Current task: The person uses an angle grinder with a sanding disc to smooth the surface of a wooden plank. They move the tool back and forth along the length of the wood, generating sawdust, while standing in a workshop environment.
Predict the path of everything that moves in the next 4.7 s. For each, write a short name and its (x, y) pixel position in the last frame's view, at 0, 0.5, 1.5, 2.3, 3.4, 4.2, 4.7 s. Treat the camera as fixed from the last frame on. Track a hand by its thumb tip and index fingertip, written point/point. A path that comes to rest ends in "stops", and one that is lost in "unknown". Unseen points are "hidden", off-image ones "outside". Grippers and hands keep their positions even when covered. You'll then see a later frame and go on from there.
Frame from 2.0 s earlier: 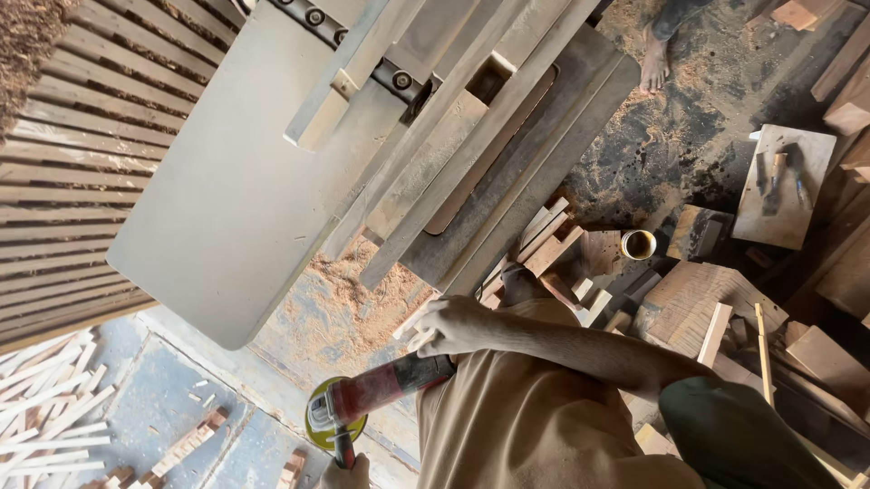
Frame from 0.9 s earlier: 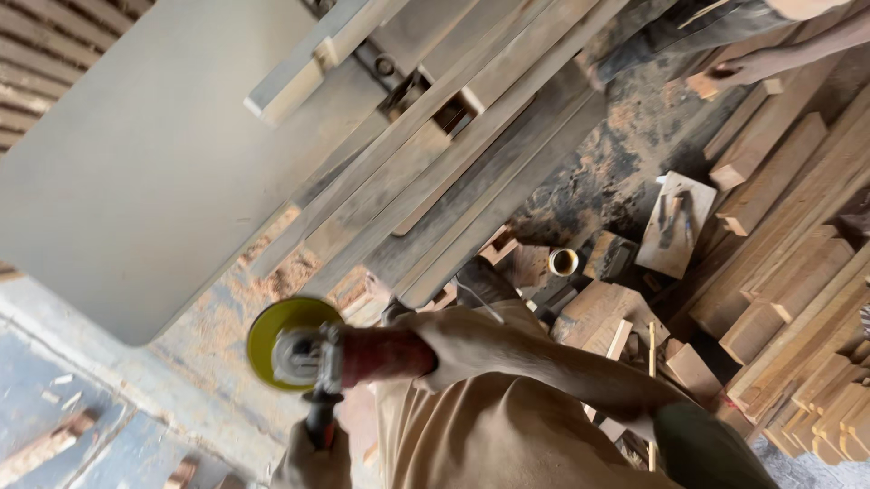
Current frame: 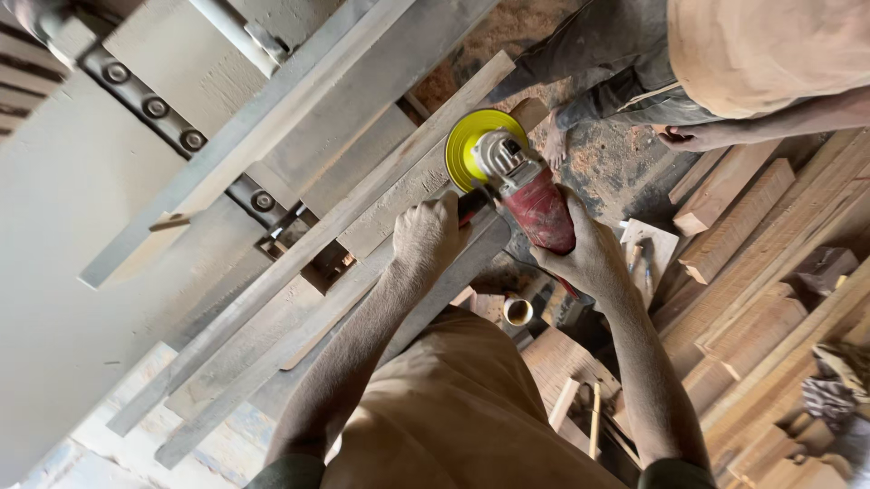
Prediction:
red angle grinder with yellow sanding disc: (521, 183) (516, 176) (476, 185) (384, 257) (485, 208) (396, 277) (488, 194)
left hand: (466, 222)/(451, 211) (469, 219)/(450, 205) (424, 222)/(406, 215) (341, 314)/(330, 318) (432, 248)/(428, 248) (366, 333)/(353, 332) (443, 228)/(433, 229)
right hand: (534, 250)/(562, 182) (529, 238)/(552, 172) (490, 247)/(513, 177) (421, 307)/(415, 244) (508, 258)/(515, 198) (438, 320)/(429, 263) (507, 250)/(518, 183)

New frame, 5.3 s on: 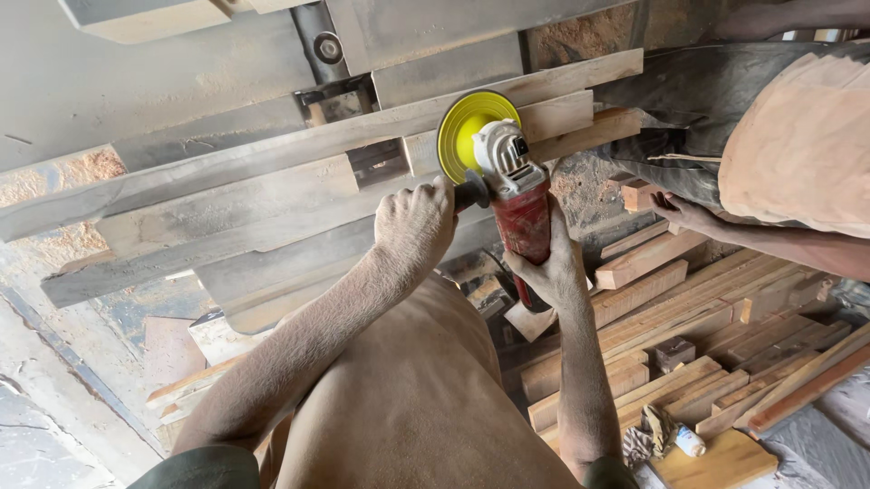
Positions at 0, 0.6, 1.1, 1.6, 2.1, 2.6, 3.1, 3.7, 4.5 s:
red angle grinder with yellow sanding disc: (515, 189) (454, 197) (425, 203) (462, 194) (495, 195) (527, 193) (562, 185) (594, 174) (623, 157)
left hand: (453, 217)/(432, 198) (395, 233)/(374, 223) (363, 248)/(344, 240) (403, 233)/(384, 226) (441, 239)/(416, 227) (472, 236)/(449, 222) (504, 225)/(483, 208) (538, 208)/(515, 189) (566, 185)/(548, 168)
right hand: (503, 253)/(548, 190) (459, 266)/(494, 194) (440, 271)/(469, 195) (475, 266)/(507, 190) (507, 262)/(536, 186) (534, 261)/(567, 190) (561, 251)/(597, 183) (587, 239)/(627, 175) (612, 220)/(654, 159)

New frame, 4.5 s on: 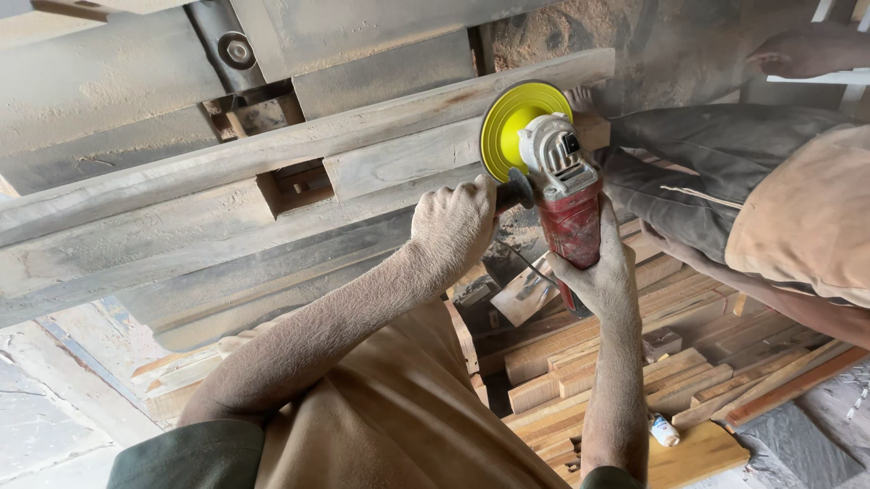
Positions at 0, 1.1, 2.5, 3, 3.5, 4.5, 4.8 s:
red angle grinder with yellow sanding disc: (564, 186) (535, 183) (364, 189) (319, 208) (427, 188) (536, 169) (562, 175)
left hand: (496, 216)/(475, 196) (456, 204)/(439, 187) (300, 240)/(277, 238) (264, 270)/(241, 274) (365, 240)/(340, 228) (467, 207)/(443, 186) (493, 199)/(471, 184)
right hand: (551, 254)/(602, 189) (515, 250)/(574, 187) (393, 267)/(415, 179) (371, 283)/(377, 193) (448, 267)/(475, 180) (526, 243)/(575, 171) (546, 245)/(598, 179)

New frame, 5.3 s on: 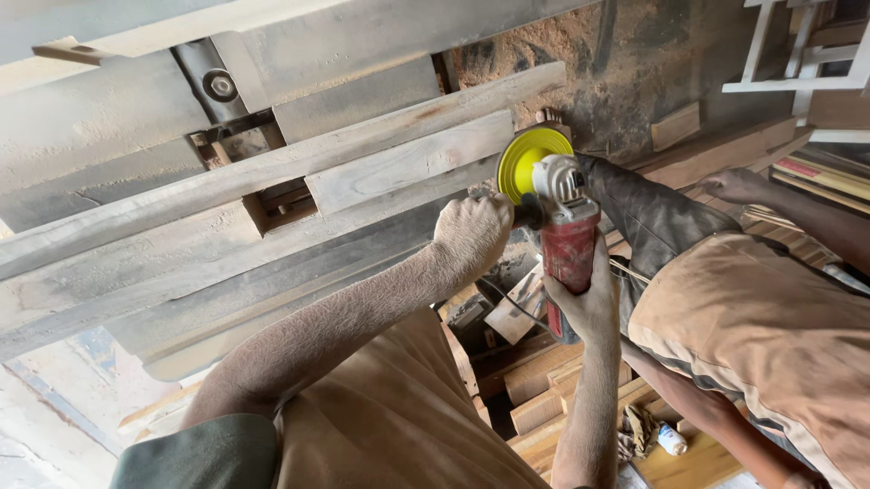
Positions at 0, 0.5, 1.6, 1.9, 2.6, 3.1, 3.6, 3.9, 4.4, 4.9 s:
red angle grinder with yellow sanding disc: (567, 219) (523, 194) (364, 227) (294, 270) (498, 264) (490, 263) (427, 267) (409, 268) (451, 258) (475, 244)
left hand: (494, 226)/(488, 205) (454, 204)/(440, 198) (304, 274)/(282, 271) (233, 332)/(216, 338) (433, 278)/(417, 259) (426, 280)/(410, 264) (367, 297)/(348, 283) (351, 300)/(330, 292) (392, 294)/(370, 270) (416, 275)/(397, 254)
right hand: (546, 278)/(597, 224) (509, 260)/(560, 200) (385, 299)/(409, 222) (341, 333)/(352, 250) (477, 328)/(531, 277) (472, 323)/(527, 269) (430, 327)/(468, 268) (418, 328)/(449, 267) (449, 319)/(490, 258) (471, 307)/(513, 249)

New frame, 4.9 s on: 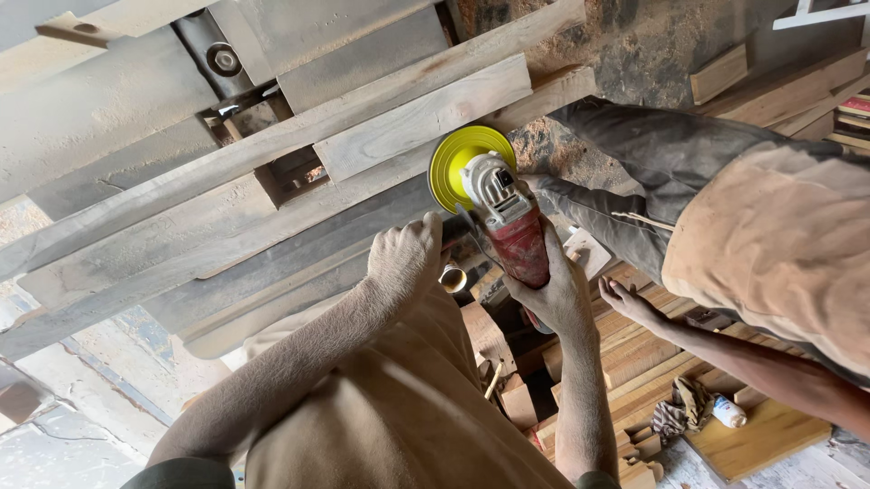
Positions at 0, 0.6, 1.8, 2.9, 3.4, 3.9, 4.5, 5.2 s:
red angle grinder with yellow sanding disc: (506, 212) (528, 206) (586, 178) (590, 177) (552, 196) (514, 221) (431, 260) (361, 288)
left hand: (448, 249)/(427, 229) (470, 241)/(450, 221) (523, 206)/(508, 188) (526, 200)/(512, 186) (491, 224)/(474, 215) (457, 257)/(436, 245) (387, 299)/(364, 289) (326, 325)/(302, 318)
right hand: (506, 278)/(545, 214) (527, 270)/(566, 207) (574, 249)/(619, 188) (578, 244)/(621, 180) (549, 262)/(587, 197) (518, 288)/(553, 221) (448, 325)/(473, 255) (385, 351)/(396, 283)

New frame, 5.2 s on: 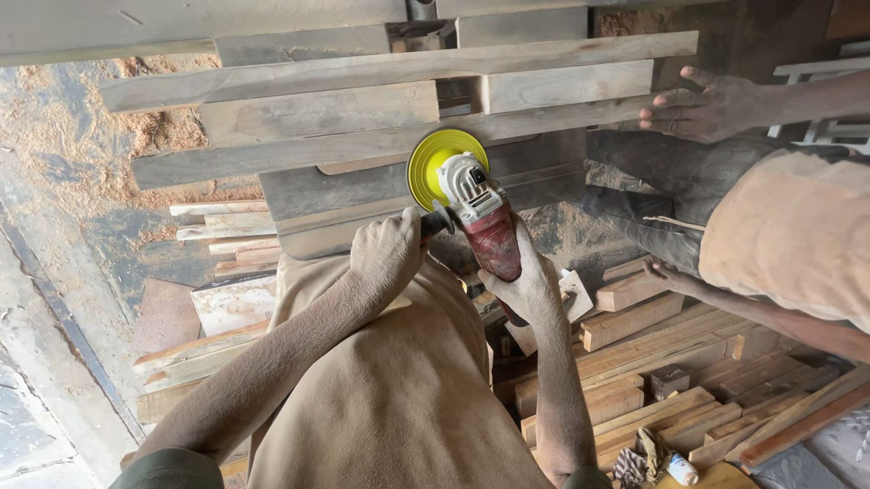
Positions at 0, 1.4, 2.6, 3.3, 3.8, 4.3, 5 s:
red angle grinder with yellow sanding disc: (478, 209) (321, 215) (212, 225) (291, 212) (321, 203) (328, 203) (342, 199)
left hand: (427, 240)/(406, 229) (284, 258)/(261, 262) (194, 279)/(176, 284) (253, 267)/(237, 268) (282, 257)/(264, 261) (295, 260)/(277, 261) (304, 252)/(287, 254)
right hand: (480, 275)/(515, 209) (344, 281)/(354, 206) (255, 285)/(228, 203) (331, 276)/(322, 195) (359, 269)/(358, 187) (364, 270)/(360, 188) (377, 266)/(376, 185)

